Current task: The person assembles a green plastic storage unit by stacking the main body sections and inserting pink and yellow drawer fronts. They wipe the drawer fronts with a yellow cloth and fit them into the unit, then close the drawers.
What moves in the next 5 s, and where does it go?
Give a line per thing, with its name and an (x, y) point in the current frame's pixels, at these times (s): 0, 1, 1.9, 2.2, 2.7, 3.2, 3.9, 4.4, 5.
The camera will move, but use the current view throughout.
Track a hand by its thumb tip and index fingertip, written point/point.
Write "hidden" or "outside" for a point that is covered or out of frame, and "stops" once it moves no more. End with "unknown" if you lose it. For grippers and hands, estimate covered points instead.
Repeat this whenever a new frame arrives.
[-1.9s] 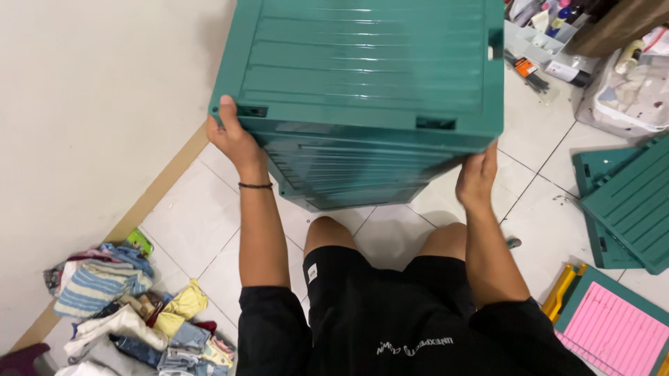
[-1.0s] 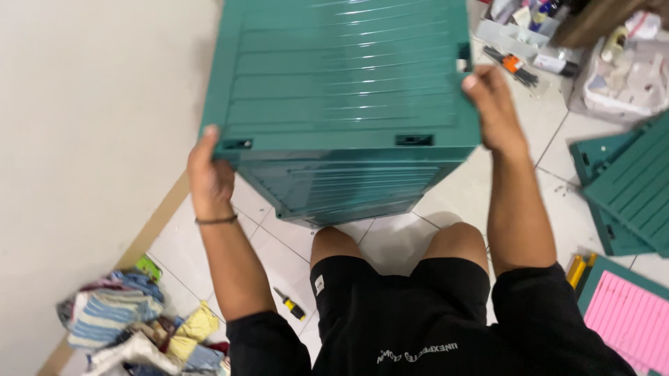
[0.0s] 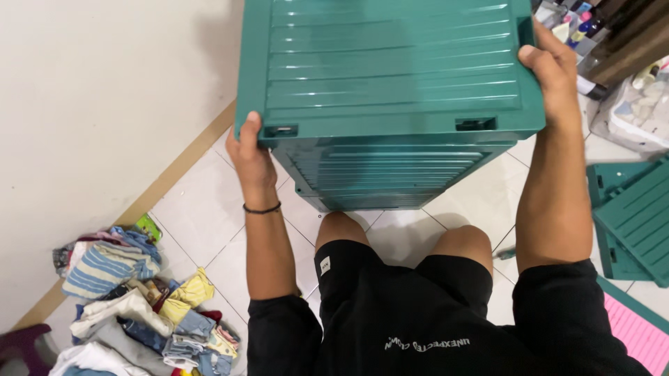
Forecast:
green ribbed plastic top panel: (389, 50) (390, 61) (384, 66) (386, 69) (385, 69) (382, 75) (322, 90) (331, 82) (393, 81)
green plastic storage unit body: (371, 178) (371, 178) (371, 178) (371, 178) (371, 178) (361, 191) (333, 203) (337, 202) (341, 199)
left hand: (250, 112)/(259, 101) (235, 123)/(250, 110) (236, 125)/(251, 114) (239, 122)/(254, 113) (244, 125)/(257, 114) (305, 163)/(275, 131) (310, 151)/(294, 122) (313, 150)/(302, 125) (333, 177)/(256, 172)
right hand: (528, 51)/(518, 13) (499, 150)/(551, 31) (511, 164)/(521, 41) (520, 160)/(524, 32) (498, 145)/(522, 46) (429, 154)/(419, 122) (300, 154)/(272, 142) (304, 164)/(276, 146) (498, 146)/(507, 113)

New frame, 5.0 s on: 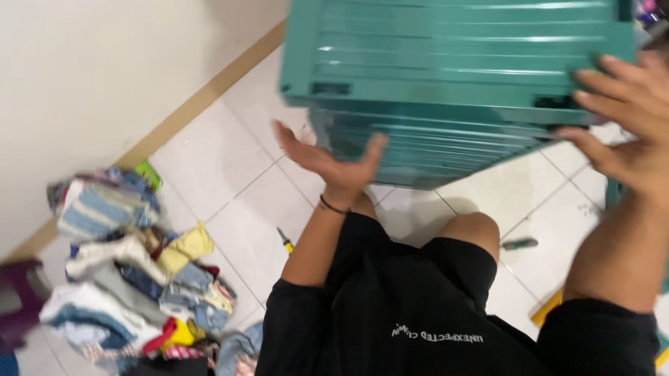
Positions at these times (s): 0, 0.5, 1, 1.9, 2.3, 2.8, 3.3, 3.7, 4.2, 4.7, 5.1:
green ribbed plastic top panel: (460, 42) (453, 23) outside (408, 21) (409, 39) (402, 36) (403, 48) (421, 55) (414, 46) (416, 21) (454, 9)
green plastic storage unit body: (418, 148) (418, 148) (368, 142) (523, 103) (519, 117) (507, 106) (457, 161) (383, 133) (367, 137) (479, 180) (514, 141)
left hand: (383, 136)/(305, 118) (528, 146)/(551, 103) (534, 152)/(549, 78) (503, 74)/(519, 19) (506, 106)/(527, 56) (453, 179)/(499, 106) (439, 160)/(476, 107) (444, 155)/(457, 120) (449, 150)/(472, 120) (441, 180)/(489, 102) (483, 200)/(531, 78)
right hand: (563, 126)/(584, 91) (525, 157)/(570, 110) (473, 165)/(505, 116) (479, 105)/(491, 66) (475, 143)/(495, 91) (430, 170)/(475, 123) (443, 164)/(478, 121) (466, 163)/(531, 121) (470, 158)/(518, 111) (474, 178)/(532, 85) (490, 114)/(508, 63)

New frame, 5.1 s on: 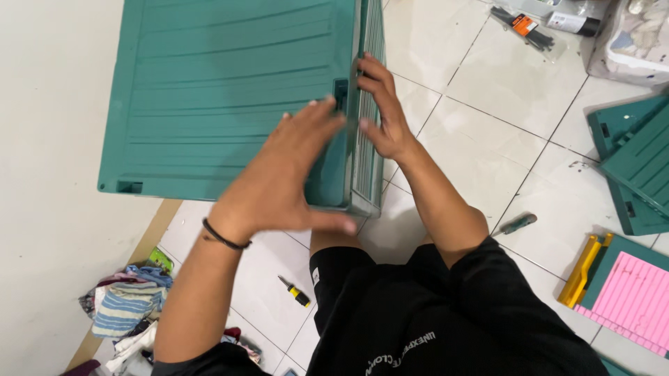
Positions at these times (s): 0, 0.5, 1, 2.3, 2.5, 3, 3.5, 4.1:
green ribbed plastic top panel: (232, 84) (235, 92) (228, 111) (258, 117) (258, 120) (241, 99) (242, 89) (234, 88)
green plastic storage unit body: (366, 157) (367, 150) (360, 180) (220, 207) (222, 211) (218, 206) (369, 159) (365, 151)
left hand: (354, 222)/(339, 106) (353, 173)/(344, 94) (358, 134)/(342, 91) (313, 197)/(302, 151) (315, 193)/(304, 150) (342, 196)/(321, 146) (369, 169)/(339, 84) (347, 168)/(336, 123)
right hand: (358, 130)/(355, 79) (359, 132)/(367, 81) (329, 216)/(356, 133) (352, 193)/(392, 130) (353, 190)/(365, 131) (356, 188)/(381, 114) (362, 135)/(362, 97) (356, 124)/(351, 95)

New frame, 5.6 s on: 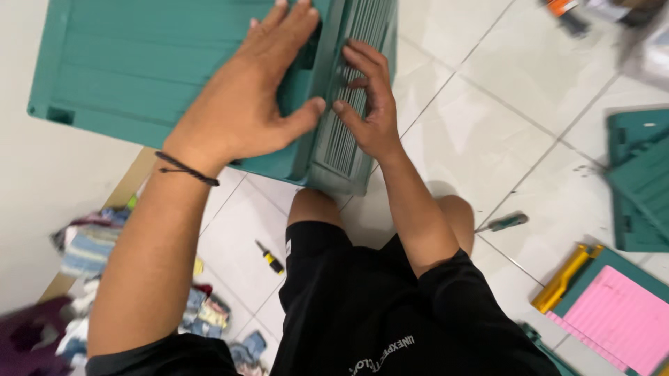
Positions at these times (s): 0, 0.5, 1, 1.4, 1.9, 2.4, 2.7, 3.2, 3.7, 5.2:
green ribbed plastic top panel: (178, 57) (203, 65) (194, 63) (176, 93) (160, 78) (182, 79) (237, 95) (256, 58) (272, 60) (263, 56)
green plastic storage unit body: (350, 131) (377, 86) (371, 77) (332, 117) (250, 229) hidden hidden hidden hidden hidden
left hand: (315, 104)/(310, 14) (282, 140)/(277, 28) (281, 156)/(262, 42) (297, 165)/(295, 66) (319, 187)/(299, 91) (293, 243)/(280, 201) (330, 237)/(269, 233) (309, 227)/(231, 215) (319, 206)/(228, 218) (309, 198)/(298, 175)
right hand: (338, 103)/(350, 51) (318, 117)/(318, 68) (300, 140)/(308, 75) (316, 130)/(321, 85) (339, 121)/(343, 84) (340, 147)/(302, 122) (360, 156)/(336, 140) (349, 170)/(342, 143) (375, 150)/(363, 149) (361, 155)/(352, 154)

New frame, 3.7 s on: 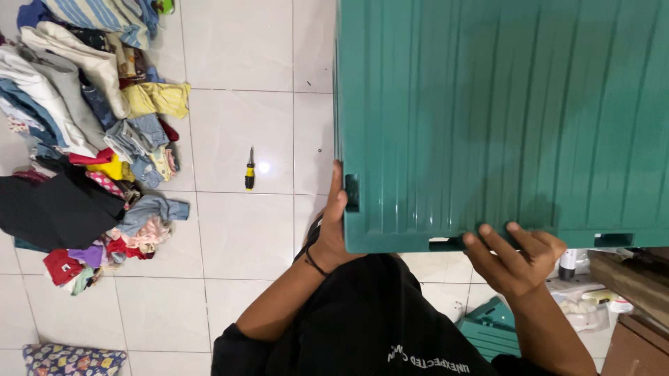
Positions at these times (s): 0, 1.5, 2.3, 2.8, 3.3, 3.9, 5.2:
green ribbed plastic top panel: (507, 115) (508, 105) (441, 119) (430, 109) (438, 113) (380, 77) (360, 86)
left hand: (395, 232)/(347, 192) (412, 237)/(426, 219) (500, 251)/(524, 232) (493, 246)/(521, 226) (485, 245)/(518, 232) (367, 229)/(397, 219) (411, 289)/(447, 233)
right hand: (466, 237)/(467, 236) (452, 227)/(452, 223) (527, 245)/(544, 249) (542, 239)/(564, 233) (619, 262)/outside (457, 262)/(484, 242) (421, 242)/(479, 226)

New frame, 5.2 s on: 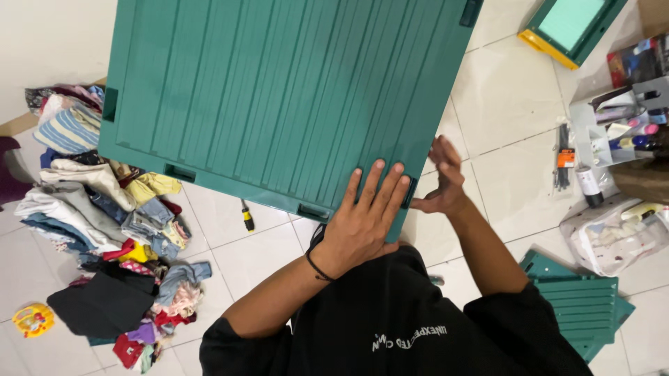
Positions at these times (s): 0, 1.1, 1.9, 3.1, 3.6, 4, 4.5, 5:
green ribbed plastic top panel: (287, 78) (255, 73) (245, 76) (254, 68) (272, 86) (292, 82) (266, 74) (262, 69)
left hand: (400, 244)/(404, 177) (310, 243)/(327, 213) (307, 244)/(311, 223) (333, 231)/(322, 182) (308, 216)/(309, 195) (306, 213)/(307, 189) (367, 184)/(357, 144) (413, 111)/(409, 80)
right hand: (400, 201)/(437, 164) (439, 98)/(474, 25) (436, 74)/(457, 1) (420, 94)/(427, 56) (339, 177)/(336, 175) (341, 182)/(339, 185) (422, 97)/(428, 53) (439, 63)/(450, 31)

